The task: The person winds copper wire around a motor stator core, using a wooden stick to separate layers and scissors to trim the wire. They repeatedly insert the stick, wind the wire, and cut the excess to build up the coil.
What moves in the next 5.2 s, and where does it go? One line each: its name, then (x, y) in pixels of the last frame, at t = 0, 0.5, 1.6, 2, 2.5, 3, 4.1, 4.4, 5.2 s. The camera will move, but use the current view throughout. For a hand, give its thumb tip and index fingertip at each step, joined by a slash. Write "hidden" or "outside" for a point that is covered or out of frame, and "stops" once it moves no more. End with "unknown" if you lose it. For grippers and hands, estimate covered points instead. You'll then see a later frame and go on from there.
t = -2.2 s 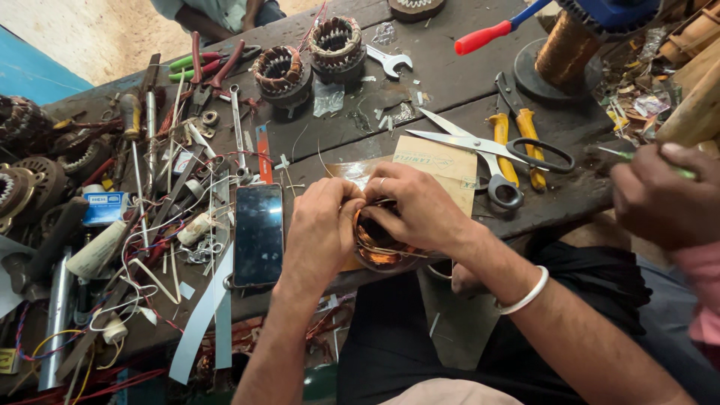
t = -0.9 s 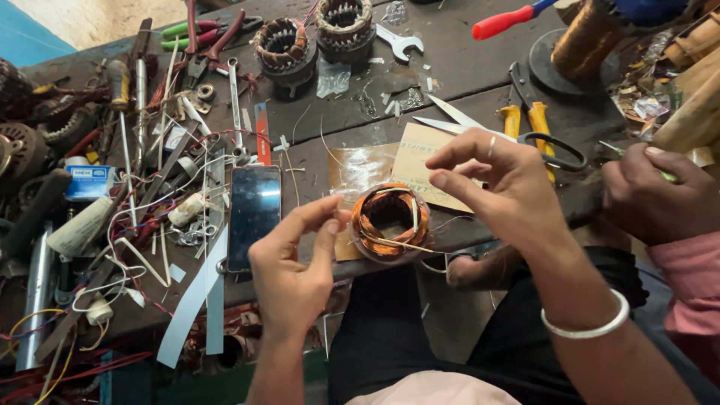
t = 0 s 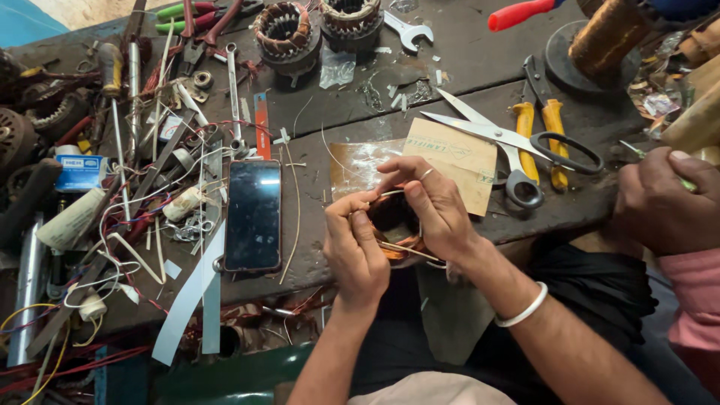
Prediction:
large black-handled scissors: (506, 138) (506, 138) (506, 138) (506, 138) (506, 138) (506, 138) (505, 137) (505, 138) (500, 340)
left hand: (358, 210)/(362, 202) (359, 206)/(364, 200) (355, 232)/(358, 224) (357, 238)/(356, 224) (354, 234)/(356, 223) (353, 229)/(355, 223) (319, 226)/(310, 209) (315, 227)/(310, 207) (313, 240)/(316, 241)
right hand: (408, 184)/(383, 166) (407, 182)/(385, 173) (390, 219)/(372, 162) (371, 231)/(360, 162) (384, 209)/(369, 184) (381, 205)/(372, 178) (505, 182)/(518, 138) (516, 197)/(521, 137) (474, 341)/(431, 312)

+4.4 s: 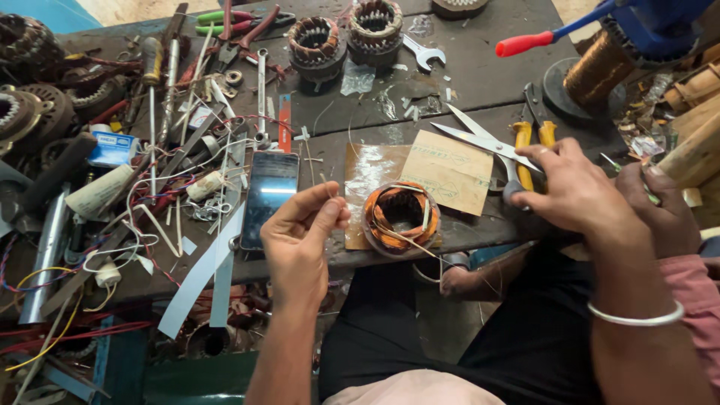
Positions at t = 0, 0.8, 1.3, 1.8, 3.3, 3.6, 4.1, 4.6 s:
large black-handled scissors: (506, 151) (493, 314) (380, 293) (370, 282) (510, 161) stops
left hand: (335, 204)/(332, 186) (335, 213)/(336, 214) (316, 211)/(315, 218) (321, 214)/(320, 218) (371, 184)/(366, 172) (369, 183)/(361, 166) (366, 180)/(359, 163) (365, 178)/(356, 162)
right hand: (513, 202)/(521, 148) (476, 299)/(434, 288) (388, 355)/(373, 307) (366, 329)/(366, 302) (388, 200)/(390, 189) (385, 200)/(389, 193) stops

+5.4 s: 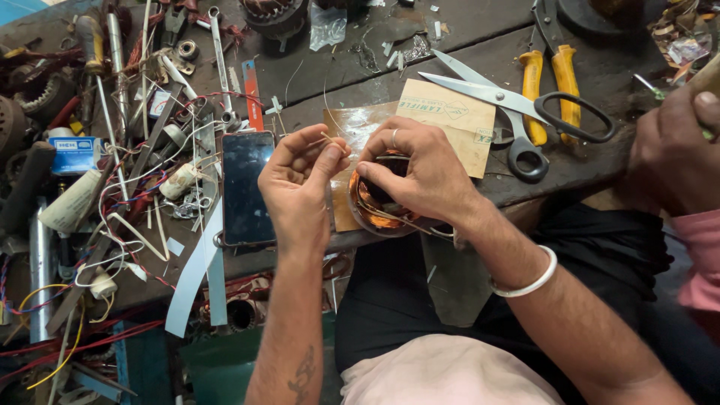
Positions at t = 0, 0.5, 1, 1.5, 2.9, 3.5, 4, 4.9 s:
left hand: (336, 148)/(325, 129) (336, 147)/(325, 127) (336, 148)/(325, 127) (337, 148)/(326, 128) (361, 164)/(355, 149) (368, 172)/(360, 149) (330, 182)/(330, 158) (329, 186)/(322, 164)
right hand: (362, 168)/(368, 162) (362, 170)/(367, 162) (362, 171)/(367, 163) (363, 170)/(367, 163) (401, 143)/(394, 128) (395, 156)/(391, 135) (374, 163)/(374, 155) (368, 167)/(364, 154)

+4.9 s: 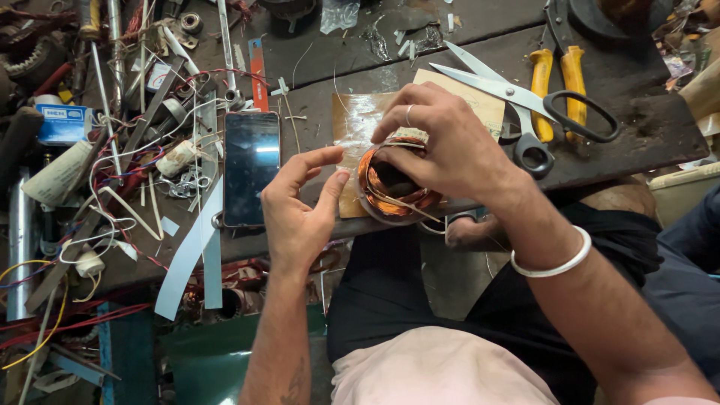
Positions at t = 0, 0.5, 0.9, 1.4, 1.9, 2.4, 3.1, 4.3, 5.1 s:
long thin tan sleeve stick: (297, 141) (297, 141) (297, 141) (297, 141) (297, 141) (297, 141) (297, 141) (297, 141) (280, 135)
left hand: (343, 171)/(337, 148) (371, 149)/(372, 135) (371, 145)/(368, 134) (372, 143)/(368, 135) (373, 144)/(372, 135) (356, 156)/(352, 150) (362, 162)/(359, 148) (290, 195)/(277, 191) (280, 196)/(266, 192)
right hand: (385, 153)/(382, 139) (381, 154)/(378, 137) (385, 150)/(382, 135) (385, 150)/(382, 135) (381, 151)/(384, 135) (402, 146)/(400, 127) (462, 173)/(462, 151) (491, 170)/(493, 143) (447, 176)/(443, 159)

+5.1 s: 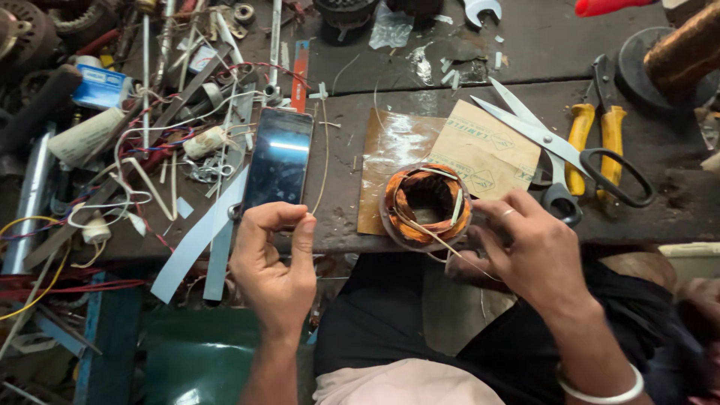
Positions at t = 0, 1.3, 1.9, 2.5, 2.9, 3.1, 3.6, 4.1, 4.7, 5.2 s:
large black-handled scissors: (552, 144) (562, 143) (495, 214) (420, 293) (431, 316) (416, 295) (413, 284) (402, 284) (406, 296) (683, 202)
long thin tan sleeve stick: (326, 161) (320, 158) (280, 226) (290, 284) (233, 266) (252, 291) (215, 319) (211, 320) (222, 344) (298, 181)
left hand: (309, 219)/(297, 213) (316, 212)/(316, 206) (304, 260)/(314, 220) (299, 304)/(338, 254) (253, 303)/(286, 251) (261, 316)/(296, 272) (239, 303)/(263, 236) (275, 308)/(307, 210) (273, 317)/(318, 256) (345, 168)/(355, 143)
right hand: (481, 230)/(481, 212) (581, 213)/(613, 153) (509, 369)/(498, 314) outside/(414, 331) outside/(412, 346) (437, 404)/(398, 325) (427, 387)/(398, 315) (423, 384)/(399, 314) (435, 395)/(413, 325) (592, 297)/(612, 204)

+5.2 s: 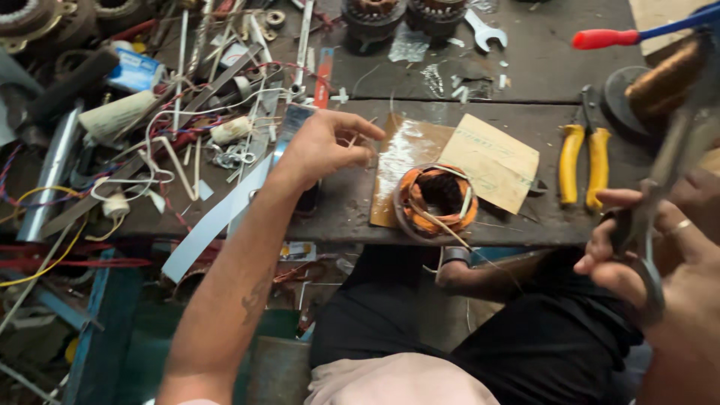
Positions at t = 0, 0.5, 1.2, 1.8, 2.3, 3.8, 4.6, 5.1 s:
large black-handled scissors: (655, 197) (583, 147) (574, 149) stops
long thin tan sleeve stick: (358, 137) (440, 164) stops
short thin tan sleeve stick: hidden hidden hidden hidden hidden (633, 138) (620, 248) (566, 201)
thin copper lead wire: hidden hidden (525, 250) (560, 276) (583, 278) (679, 273) (640, 264) (621, 291)
left hand: (368, 155)/(379, 135) (366, 106)/(367, 97) (364, 176)/(374, 122) (261, 154)/(280, 118) (294, 114)/(313, 69) (649, 175)/(655, 147) (648, 297)/(662, 227) (620, 245)/(611, 174)
right hand: (582, 269)/(600, 198) (551, 205)/(597, 152) (517, 246)/(524, 225) (638, 318)/(650, 318) (679, 323)/(693, 330) outside (652, 310)/(643, 309) (636, 313)/(634, 310)

